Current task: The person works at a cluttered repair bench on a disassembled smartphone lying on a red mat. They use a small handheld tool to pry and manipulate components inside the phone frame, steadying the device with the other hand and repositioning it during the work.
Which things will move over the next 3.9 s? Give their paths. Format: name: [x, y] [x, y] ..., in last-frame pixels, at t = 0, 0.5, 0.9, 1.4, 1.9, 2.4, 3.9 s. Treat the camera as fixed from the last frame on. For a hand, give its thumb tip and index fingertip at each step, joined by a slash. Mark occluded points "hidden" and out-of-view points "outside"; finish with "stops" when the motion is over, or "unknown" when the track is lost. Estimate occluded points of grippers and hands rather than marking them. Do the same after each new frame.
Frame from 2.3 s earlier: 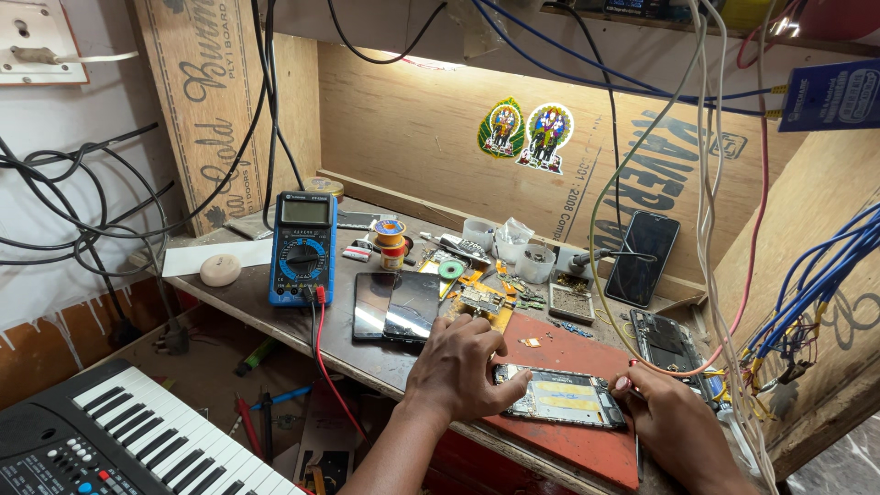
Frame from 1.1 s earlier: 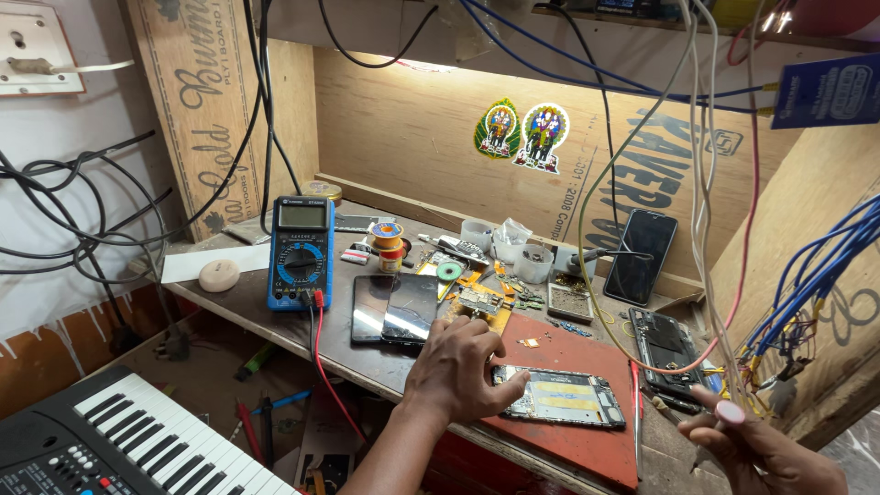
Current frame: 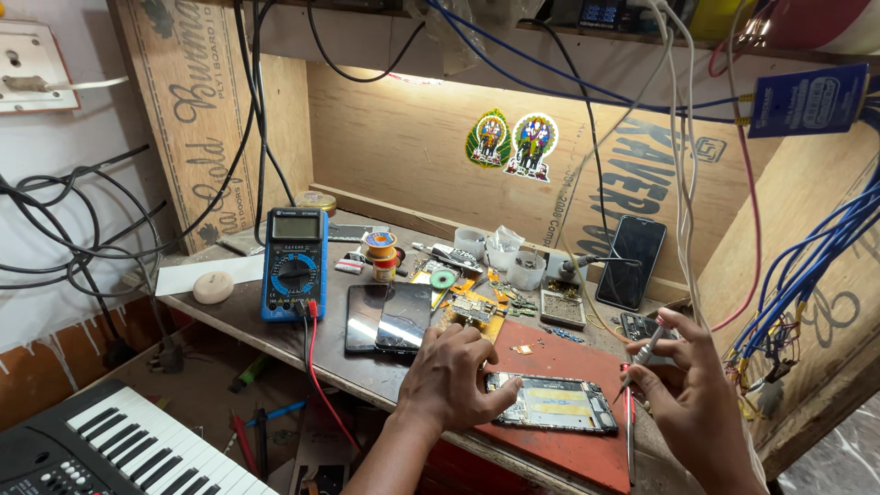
left hand: [516, 384]/[485, 375] [518, 386]/[488, 374] [519, 386]/[488, 375] [520, 385]/[488, 376] [520, 386]/[489, 377] [523, 410]/[495, 379] [523, 405]/[495, 380]
right hand: [640, 370]/[665, 318] [632, 369]/[666, 320] [634, 370]/[666, 321] [634, 370]/[664, 321] [633, 369]/[652, 318] [624, 371]/[645, 322] [635, 367]/[658, 327]

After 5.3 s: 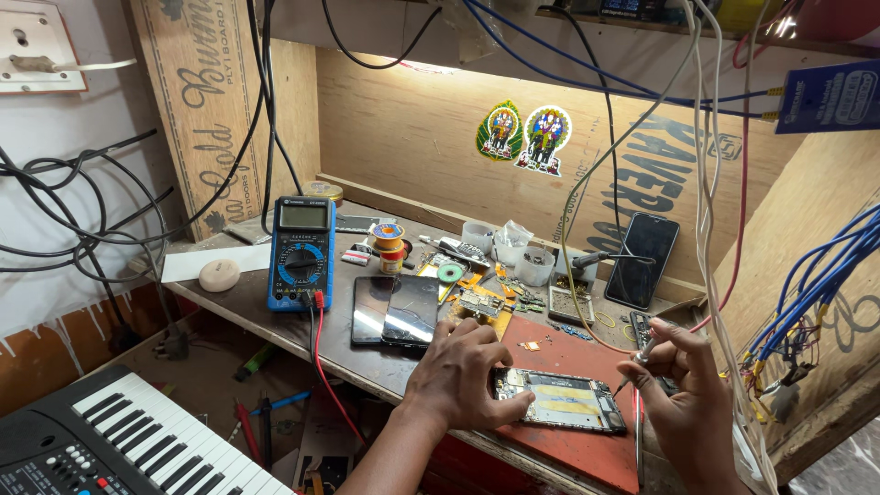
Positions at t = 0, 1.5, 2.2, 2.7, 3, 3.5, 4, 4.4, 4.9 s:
small silver screwdriver with pink cap: [641, 356] [641, 355] [710, 372] [599, 362] [576, 330] [571, 331] [569, 336] [563, 333] [603, 358]
right hand: [631, 368]/[659, 323] [636, 365]/[657, 319] [689, 373]/[720, 343] [575, 353]/[579, 348] [564, 332]/[562, 324] [562, 337]/[562, 330] [561, 333]/[565, 330] [555, 336]/[563, 336] [589, 355]/[604, 357]

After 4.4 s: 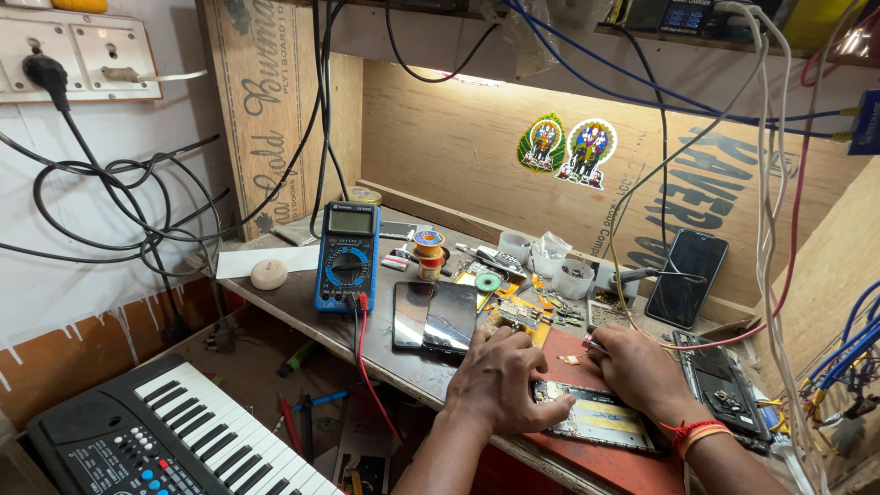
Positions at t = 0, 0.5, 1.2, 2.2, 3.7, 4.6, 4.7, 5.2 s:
small silver screwdriver with pink cap: [598, 349] [641, 377] [670, 416] [652, 419] [662, 412] [675, 421] [680, 431] [750, 465]
right hand: [590, 351]/[598, 352] [627, 374]/[642, 376] [646, 405]/[660, 412] [639, 428]/[646, 413] [650, 412]/[656, 396] [668, 425]/[674, 415] [680, 445]/[677, 428] [756, 466]/[794, 427]

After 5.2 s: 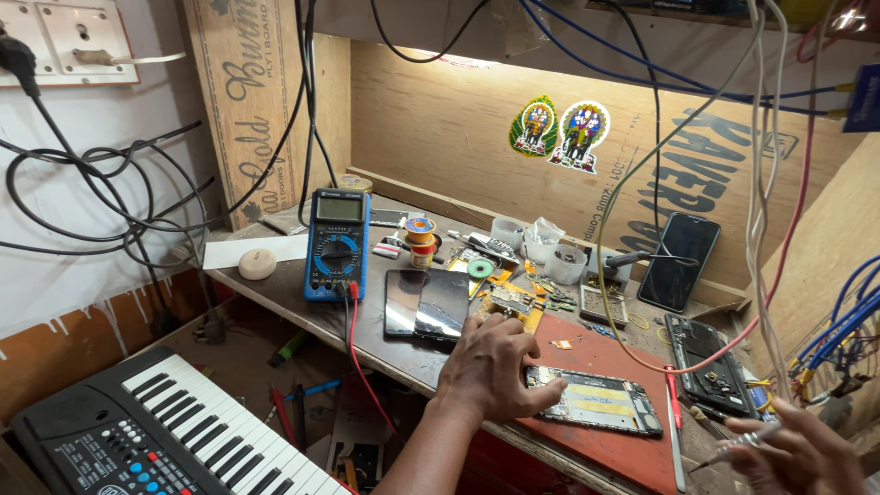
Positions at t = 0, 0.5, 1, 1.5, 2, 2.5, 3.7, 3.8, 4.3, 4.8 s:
small silver screwdriver with pink cap: [740, 444] [667, 359] [671, 354] [673, 355] [671, 353] [662, 353] [672, 351] [673, 351] [676, 351] [666, 354]
right hand: [745, 445]/[783, 406] [662, 375]/[684, 311] [666, 366]/[692, 311] [668, 367]/[694, 313] [665, 368]/[691, 314] [651, 373]/[681, 319] [663, 365]/[694, 317] [661, 363]/[693, 316] [666, 362]/[696, 317] [654, 368]/[683, 318]

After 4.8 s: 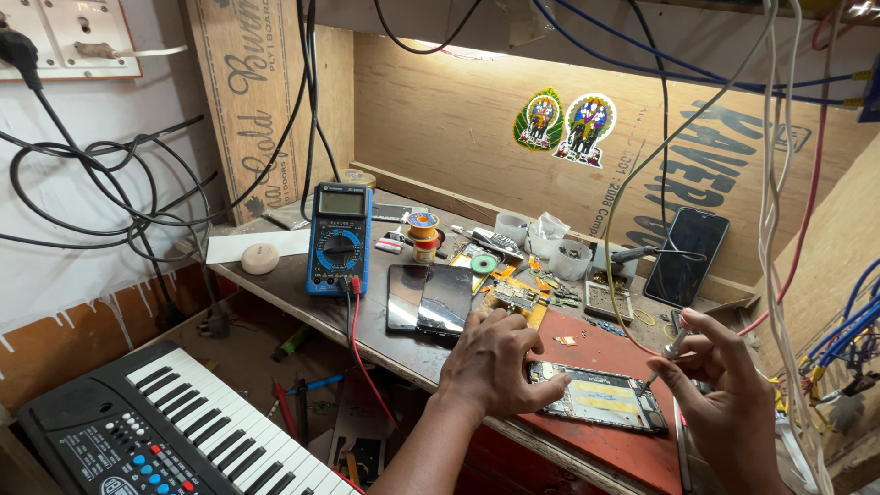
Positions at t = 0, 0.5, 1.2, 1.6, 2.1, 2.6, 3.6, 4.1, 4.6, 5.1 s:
small silver screwdriver with pink cap: [672, 351] [668, 351] [670, 355] [664, 357] [672, 354] [671, 352] [637, 392] [617, 347] [603, 339] [661, 372]
right hand: [660, 365]/[690, 314] [667, 364]/[686, 316] [669, 363]/[692, 319] [663, 367]/[684, 324] [667, 360]/[692, 316] [663, 359]/[690, 317] [623, 396]/[618, 375] [602, 355]/[609, 348] [606, 347]/[611, 350] [641, 376]/[650, 371]

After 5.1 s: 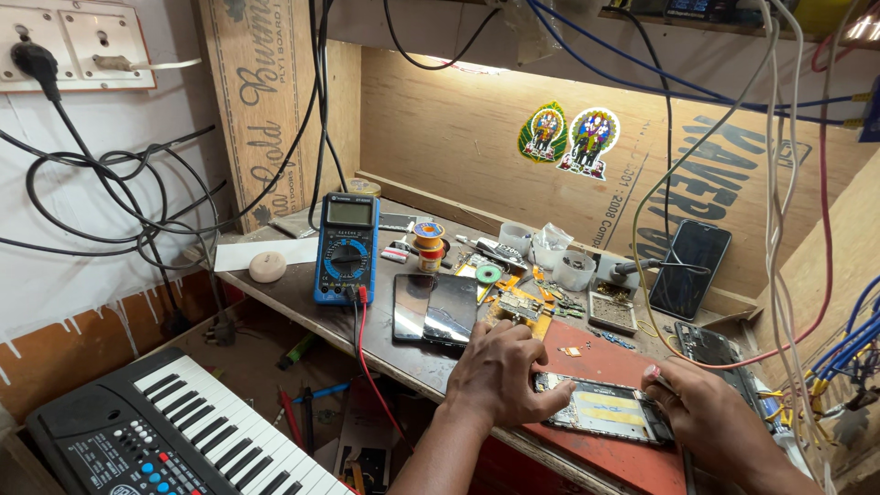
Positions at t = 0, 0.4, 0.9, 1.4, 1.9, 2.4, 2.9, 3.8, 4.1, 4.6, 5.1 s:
small silver screwdriver with pink cap: [664, 384] [665, 397] [667, 394] [651, 399] [662, 396] [667, 399] [649, 402] [667, 395] [655, 406] [666, 395] [664, 395]
right hand: [645, 388]/[654, 383] [643, 391]/[652, 389] [647, 393]/[649, 381] [632, 395]/[640, 392] [639, 388]/[646, 392] [644, 396]/[653, 401] [628, 402]/[642, 404] [652, 392]/[659, 388] [637, 407]/[646, 403] [659, 398]/[660, 377] [651, 397]/[660, 378]

